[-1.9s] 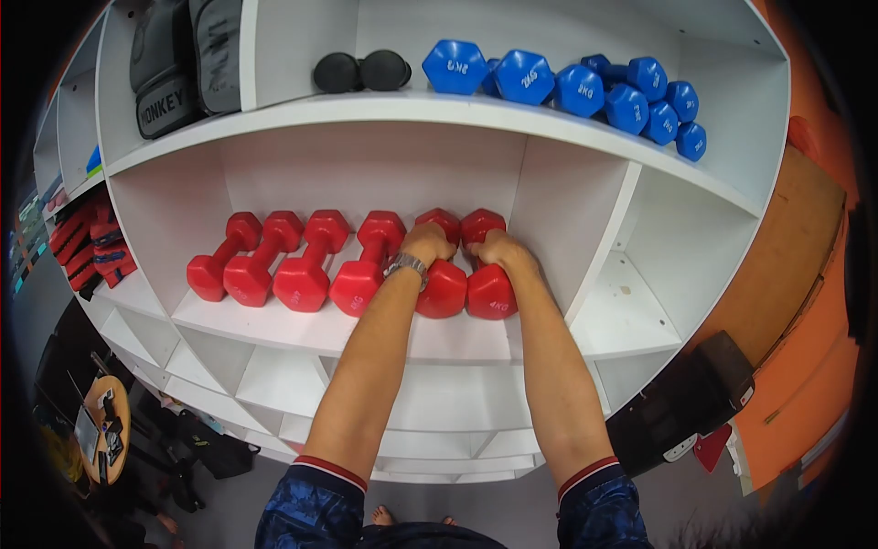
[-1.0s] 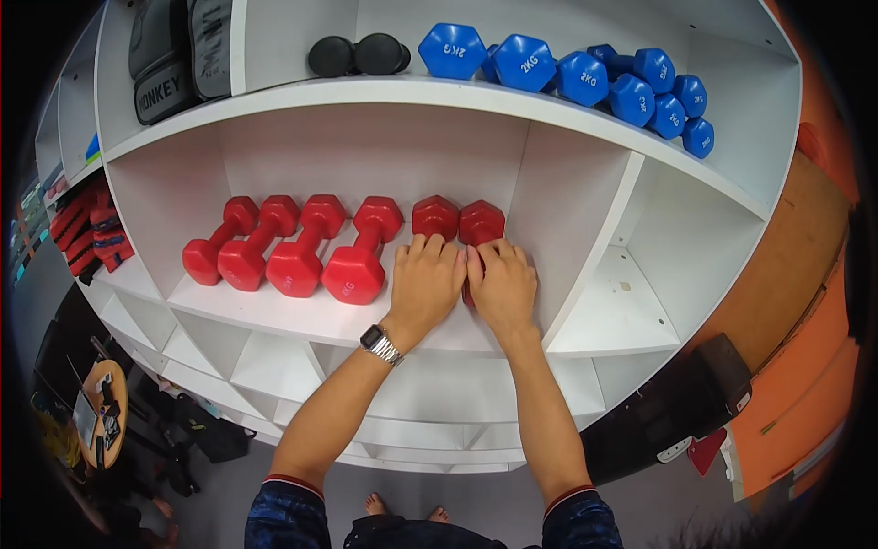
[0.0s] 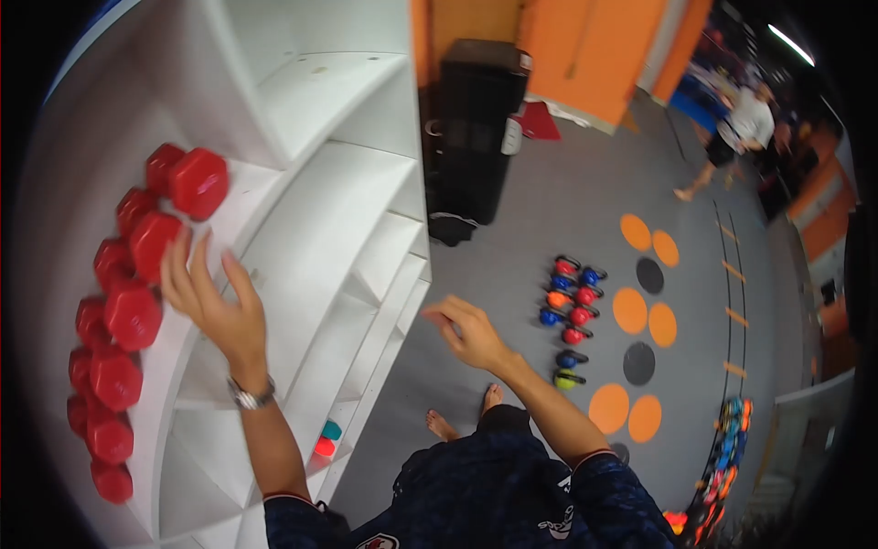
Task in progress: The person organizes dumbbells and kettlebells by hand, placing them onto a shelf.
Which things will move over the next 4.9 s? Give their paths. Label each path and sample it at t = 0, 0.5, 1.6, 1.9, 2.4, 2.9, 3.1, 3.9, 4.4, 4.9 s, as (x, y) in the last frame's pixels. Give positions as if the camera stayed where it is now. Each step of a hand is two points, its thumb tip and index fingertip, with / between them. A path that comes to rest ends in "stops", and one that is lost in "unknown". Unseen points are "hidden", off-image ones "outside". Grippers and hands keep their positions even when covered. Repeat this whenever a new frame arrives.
lime green kettlebell: (567, 379) (567, 379) (567, 379) (567, 379) (567, 379) (567, 379) (567, 379) (572, 384) (638, 411) (702, 443)
left hand: (224, 255)/(208, 231) (512, 398)/(512, 388) (611, 377)/(610, 371) (605, 367)/(601, 362) (630, 389)/(623, 388) (622, 399)/(612, 398) (605, 392)/(594, 395) (588, 384)/(580, 387) (640, 409)/(633, 414) (690, 450)/(682, 452)
right hand: (440, 322)/(430, 314) (571, 426)/(570, 419) (632, 386)/(629, 382) (638, 363)/(634, 361) (642, 352)/(638, 352) (619, 359)/(610, 359) (595, 364)/(584, 373) (581, 378)/(578, 379) (654, 411)/(641, 415) (717, 437)/(707, 443)

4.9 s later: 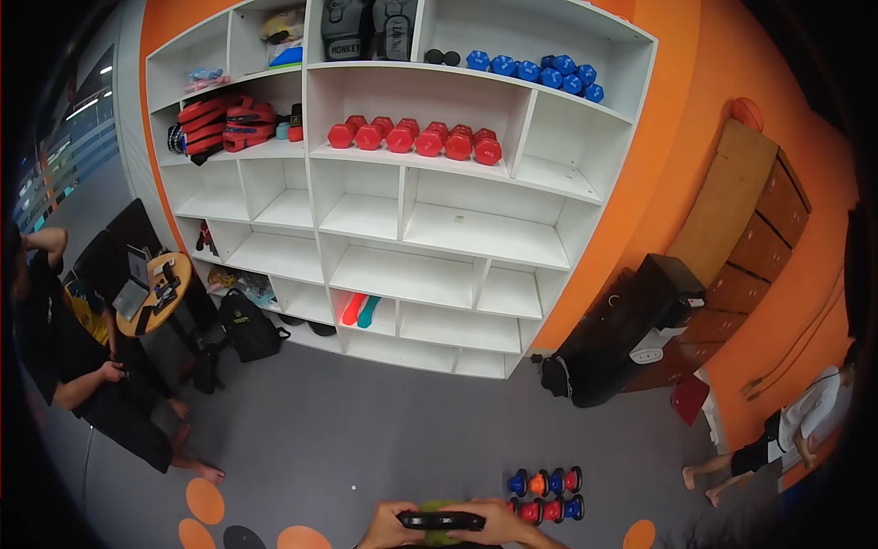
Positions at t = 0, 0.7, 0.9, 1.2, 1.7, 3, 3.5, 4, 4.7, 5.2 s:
lime green kettlebell: (440, 520) (475, 418) (486, 378) (479, 329) (444, 255) (424, 211) stops
left hand: (424, 532)/(422, 519) (464, 420)/(460, 410) (477, 378)/(473, 368) (473, 328)/(467, 319) (452, 252)/(445, 245) (428, 197)/(424, 197) (432, 202)/(419, 197) (439, 299)/(431, 300) (512, 448)/(512, 451) (547, 461)/(545, 459)
right hand: (452, 532)/(443, 514) (488, 418)/(495, 408) (501, 371)/(506, 363) (491, 314)/(498, 313) (458, 224)/(463, 230) (417, 184)/(423, 186) (419, 192)/(421, 187) (424, 281)/(419, 276) (479, 448)/(480, 452) (500, 519)/(501, 522)

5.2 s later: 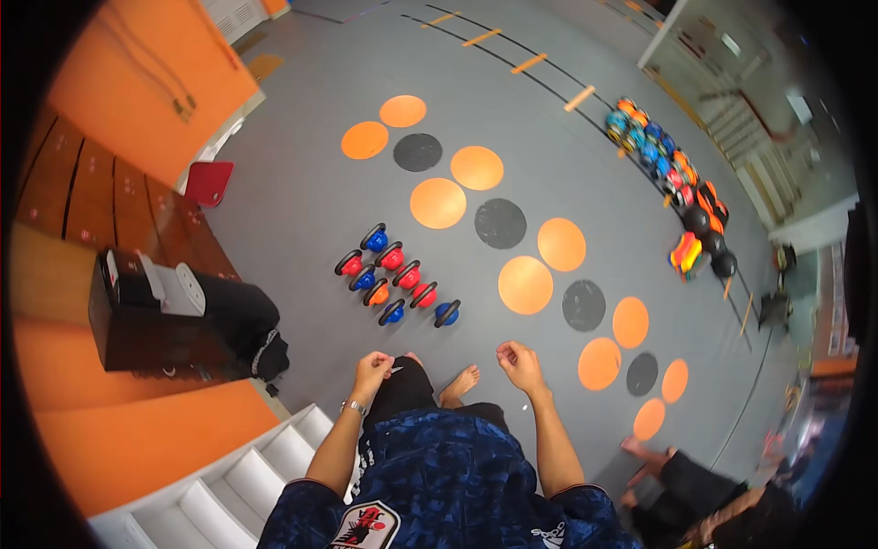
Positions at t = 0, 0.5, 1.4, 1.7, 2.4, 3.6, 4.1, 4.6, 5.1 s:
dark blue kettlebell: (447, 313) (447, 313) (447, 313) (447, 313) (448, 316) (469, 328) (495, 422) (444, 514) outside
left hand: (393, 358)/(392, 360) (409, 327)/(408, 330) (463, 344)/(463, 344) (482, 347)/(483, 347) (455, 298)/(459, 315) (493, 336)/(491, 341) (529, 450)/(532, 456) outside outside
right hand: (500, 356)/(501, 351) (461, 322)/(459, 319) (474, 271)/(473, 270) (453, 289)/(451, 288) (435, 324)/(436, 332) (464, 337)/(462, 345) (498, 443)/(496, 450) outside outside

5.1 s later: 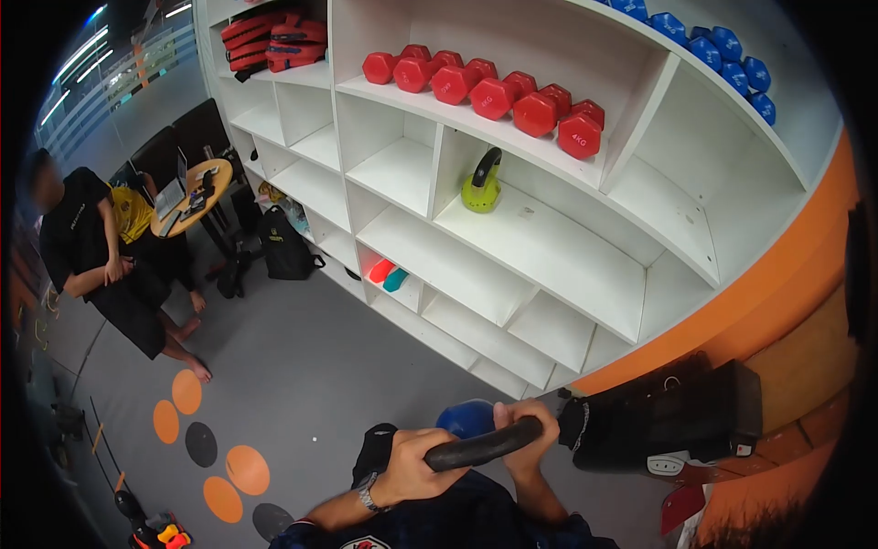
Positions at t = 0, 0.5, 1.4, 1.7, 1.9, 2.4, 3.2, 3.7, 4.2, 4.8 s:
dark blue kettlebell: (472, 428) (486, 320) (499, 246) (506, 224) (505, 208) (513, 204) (512, 205) (512, 205) hidden hidden
left hand: (470, 459)/(461, 450) (484, 340)/(478, 329) (507, 244)/(500, 240) (515, 221)/(510, 220) (517, 209)/(511, 209) (525, 195)/(520, 189) (498, 259)/(477, 242) (410, 422)/(393, 420) (412, 541)/(403, 548) outside
right hand: (496, 403)/(513, 416) (503, 297)/(519, 302) (510, 220)/(518, 217) (519, 196)/(520, 195) (519, 184)/(519, 183) (519, 174)/(520, 172) (528, 218)/(530, 207) (400, 406)/(398, 410) (405, 546)/outside outside

